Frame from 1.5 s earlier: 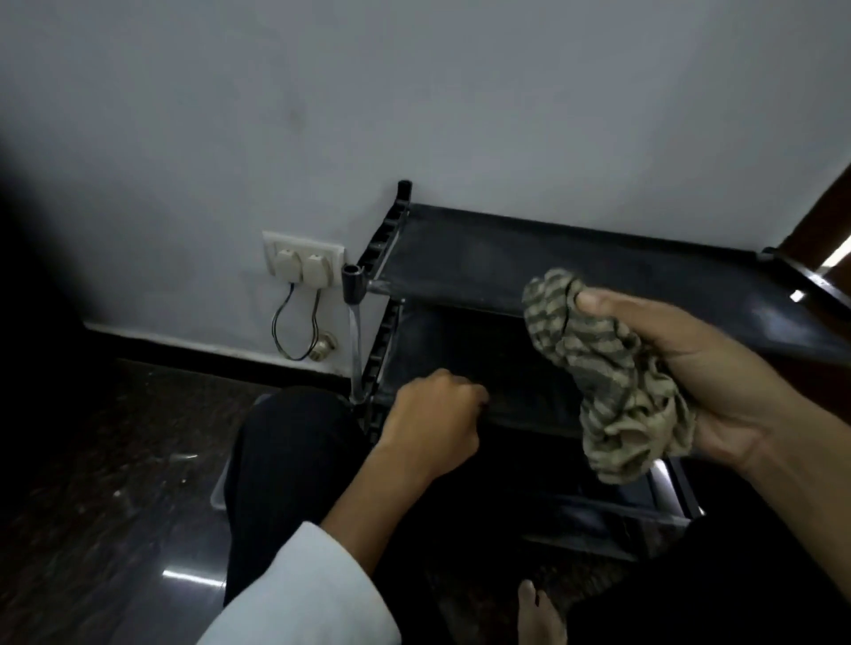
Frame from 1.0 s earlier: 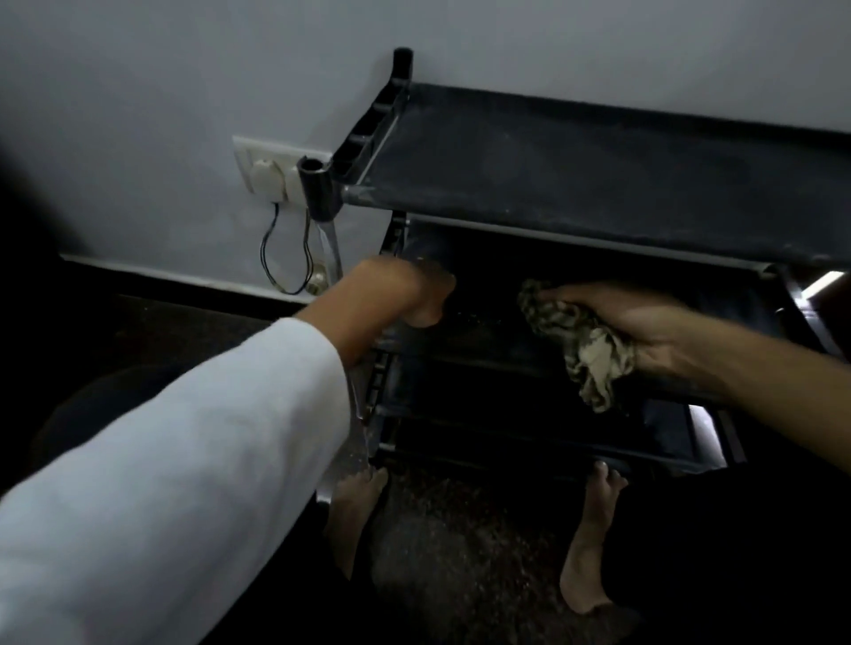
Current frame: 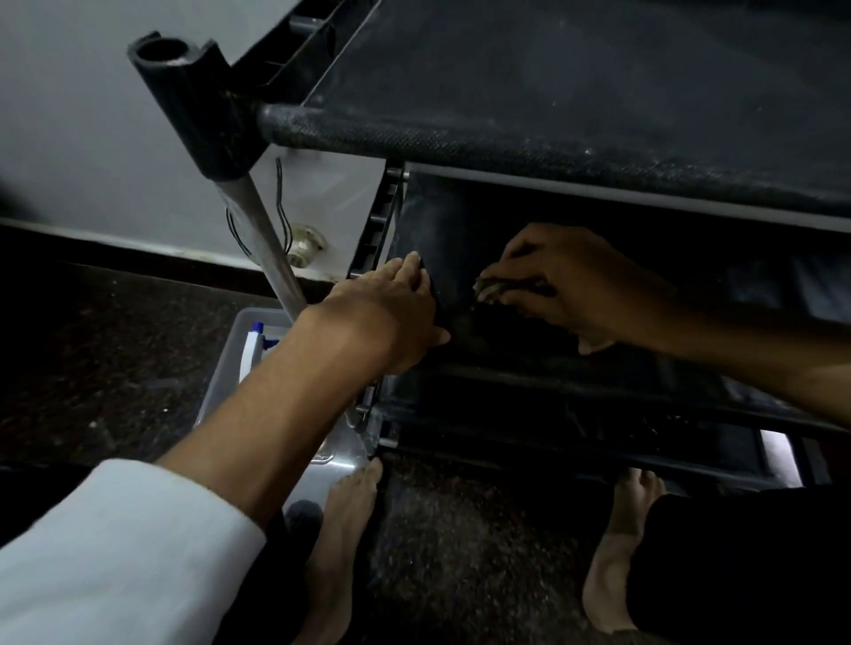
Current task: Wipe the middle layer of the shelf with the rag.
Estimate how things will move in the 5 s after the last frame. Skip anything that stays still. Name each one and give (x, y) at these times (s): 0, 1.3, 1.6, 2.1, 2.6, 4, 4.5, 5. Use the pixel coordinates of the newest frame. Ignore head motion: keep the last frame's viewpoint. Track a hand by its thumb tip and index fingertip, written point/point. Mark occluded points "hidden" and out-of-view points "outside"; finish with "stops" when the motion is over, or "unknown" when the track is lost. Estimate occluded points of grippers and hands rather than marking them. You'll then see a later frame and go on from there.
checkered beige and dark rag: (512, 289) (499, 318) (454, 265) (436, 234) (422, 231) (411, 315) (473, 316) (500, 308)
left hand: (442, 326)/(425, 259) (437, 326)/(420, 269) (425, 345)/(431, 296) (467, 344)/(424, 282) (502, 394)/(462, 311) (585, 456)/(586, 334) unknown
right hand: (496, 300)/(482, 281) (481, 334)/(461, 307) (446, 278)/(432, 261) (422, 247)/(409, 224) (420, 241)/(411, 223) (393, 334)/(366, 316) (460, 335)/(429, 321) (490, 329)/(459, 313)

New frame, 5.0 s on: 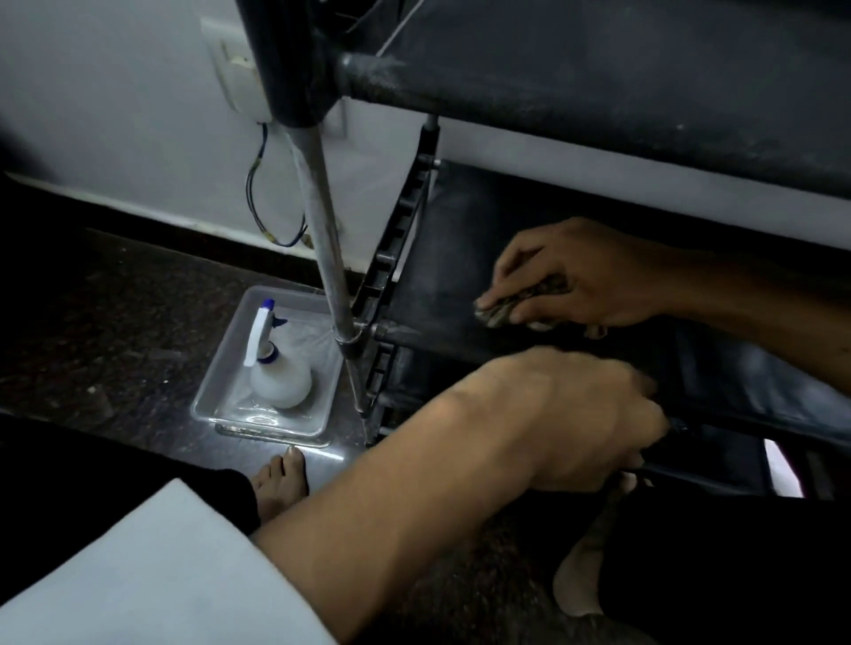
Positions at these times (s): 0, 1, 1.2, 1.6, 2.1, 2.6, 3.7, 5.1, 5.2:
checkered beige and dark rag: (525, 299) (617, 340) (588, 280) (638, 317) (584, 258) (607, 305) (576, 283) (592, 328) (566, 308)
left hand: (661, 418)/(656, 391) (533, 269)/(525, 236) (521, 269)/(518, 237) (510, 270)/(513, 226) (508, 272)/(515, 230) (506, 267)/(510, 226) (513, 269)/(513, 231) (523, 268)/(516, 233) (515, 271)/(515, 235)
right hand: (513, 320)/(483, 301) (600, 346)/(577, 318) (575, 290)/(555, 262) (617, 335)/(607, 301) (568, 269)/(557, 238) (588, 307)/(580, 285) (569, 291)/(565, 275) (580, 351)/(562, 323) (547, 333)/(533, 303)

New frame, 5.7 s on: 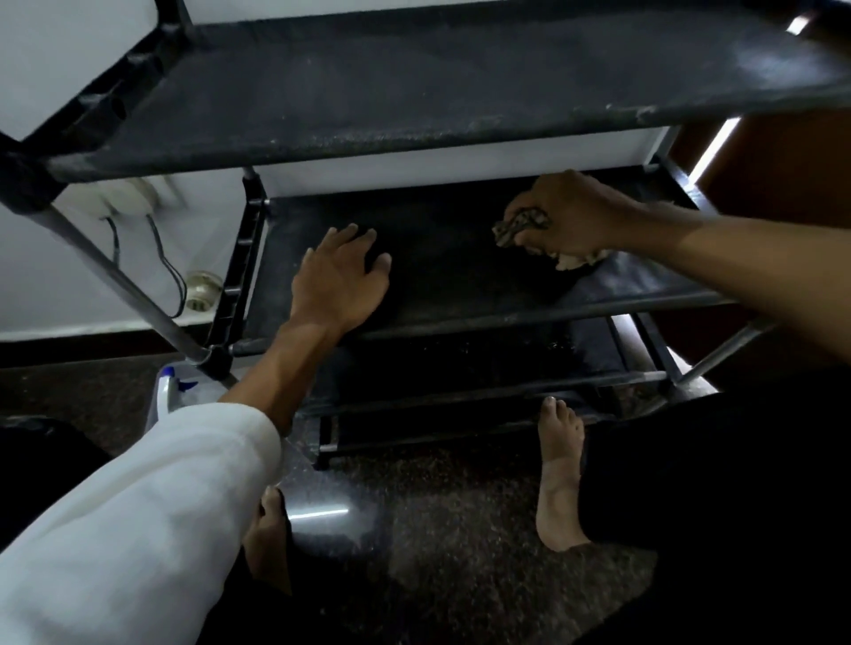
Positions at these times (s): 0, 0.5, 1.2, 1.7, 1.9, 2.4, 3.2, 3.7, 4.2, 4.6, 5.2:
checkered beige and dark rag: (529, 226) (506, 271) (542, 262) (525, 207) (530, 206) (591, 260) (563, 276) (565, 279) (666, 262) (633, 224) (672, 251)
left hand: (383, 254)/(370, 228) (445, 252)/(439, 228) (446, 257)/(443, 233) (452, 254)/(454, 229) (450, 255)/(453, 231) (455, 254)/(454, 233) (446, 253)/(449, 230) (439, 252)/(444, 229) (542, 243)/(542, 221) (545, 249)/(538, 225) (535, 246)/(533, 227)
right hand: (519, 242)/(508, 221) (497, 290)/(477, 277) (531, 287)/(506, 269) (518, 217)/(519, 196) (523, 223)/(512, 199) (569, 277)/(546, 256) (547, 296)/(520, 281) (557, 301)/(523, 286) (655, 273)/(625, 257) (623, 238)/(612, 221) (649, 263)/(632, 245)

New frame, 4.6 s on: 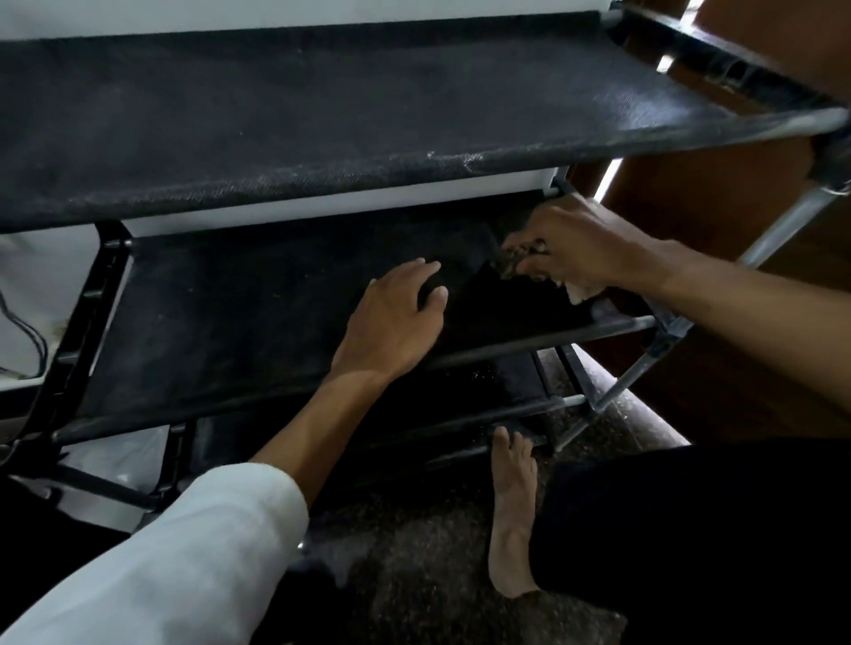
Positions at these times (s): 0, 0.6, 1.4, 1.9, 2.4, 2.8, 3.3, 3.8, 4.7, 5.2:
checkered beige and dark rag: (531, 254) (569, 281) (538, 311) (560, 258) (581, 278) (497, 308) (216, 355) (148, 270) (178, 262) (289, 340)
left hand: (441, 285)/(436, 257) (430, 283)/(431, 260) (423, 281)/(428, 260) (424, 282)/(427, 261) (427, 282)/(431, 261) (398, 274)/(406, 248) (130, 326)/(150, 292) (63, 318)/(84, 276) (88, 336)/(110, 285) (137, 345)/(174, 301)
right hand: (522, 268)/(511, 251) (548, 295)/(532, 275) (535, 327)/(500, 320) (545, 258)/(546, 250) (557, 282)/(534, 276) (481, 333)/(465, 315) (194, 379)/(184, 362) (146, 273)/(151, 269) (168, 268)/(166, 258) (270, 368)/(249, 346)

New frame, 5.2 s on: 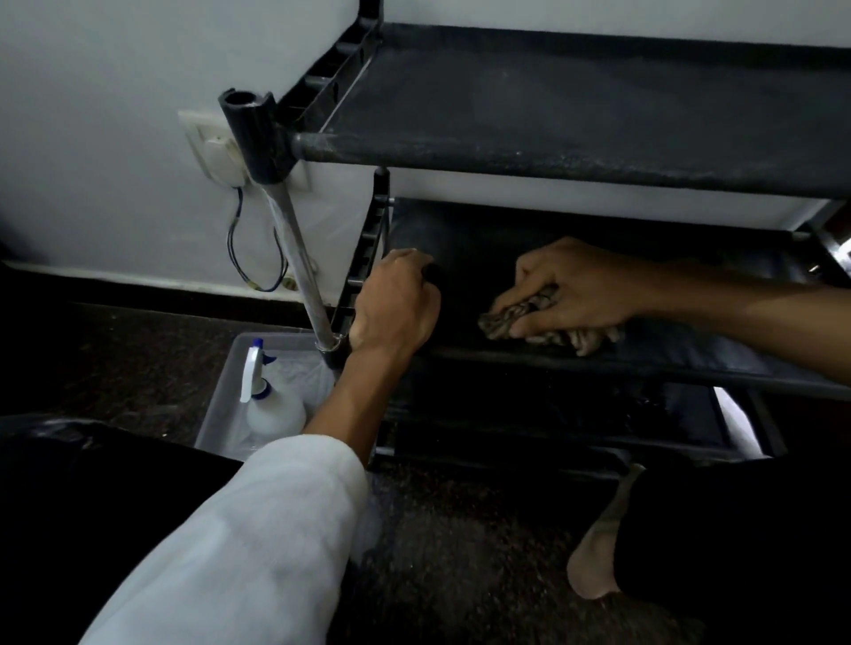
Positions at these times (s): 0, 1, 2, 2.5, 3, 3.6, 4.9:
checkered beige and dark rag: (535, 315) (652, 334) (586, 501) (503, 395) (412, 385) (404, 352) (479, 390)
left hand: (414, 286)/(430, 257) (422, 278)/(447, 246) (448, 432)/(458, 404) (417, 419)/(410, 396) (401, 439)/(386, 382) (405, 440)/(391, 389) (425, 408)/(419, 372)
right hand: (513, 335)/(492, 311) (637, 351)/(603, 332) (544, 501)/(523, 477) (498, 400)/(496, 374) (397, 395)/(389, 390) (394, 368)/(396, 372) (472, 399)/(471, 382)

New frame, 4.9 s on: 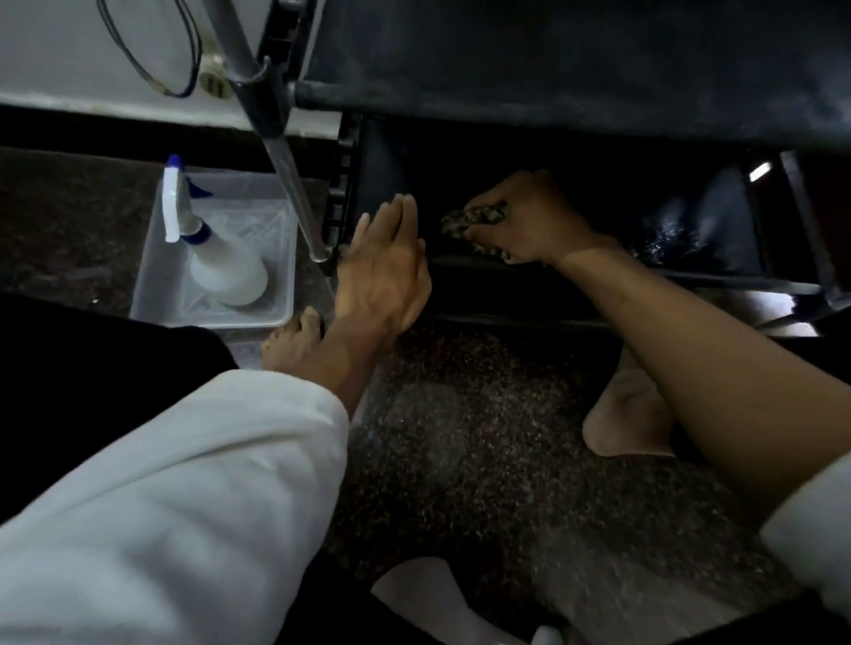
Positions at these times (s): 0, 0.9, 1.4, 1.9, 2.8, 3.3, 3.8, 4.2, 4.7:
checkered beige and dark rag: (479, 222) (444, 201) (629, 209) (465, 184) (731, 240) (624, 244) (682, 214) (580, 189) (719, 234)
left hand: (413, 241)/(403, 199) (414, 191)/(411, 158) (414, 194)/(410, 163) (411, 187)/(413, 141) (558, 197)/(550, 168) (550, 200)/(541, 173) (546, 197)/(533, 179) (521, 188)/(510, 148) (519, 184)/(518, 155)
right hand: (471, 232)/(469, 214) (435, 200)/(429, 203) (645, 207)/(655, 205) (458, 187)/(453, 183) (723, 226)/(752, 235) (622, 237)/(620, 222) (702, 166)/(723, 141) (551, 163)/(542, 167) (693, 210)/(705, 182)

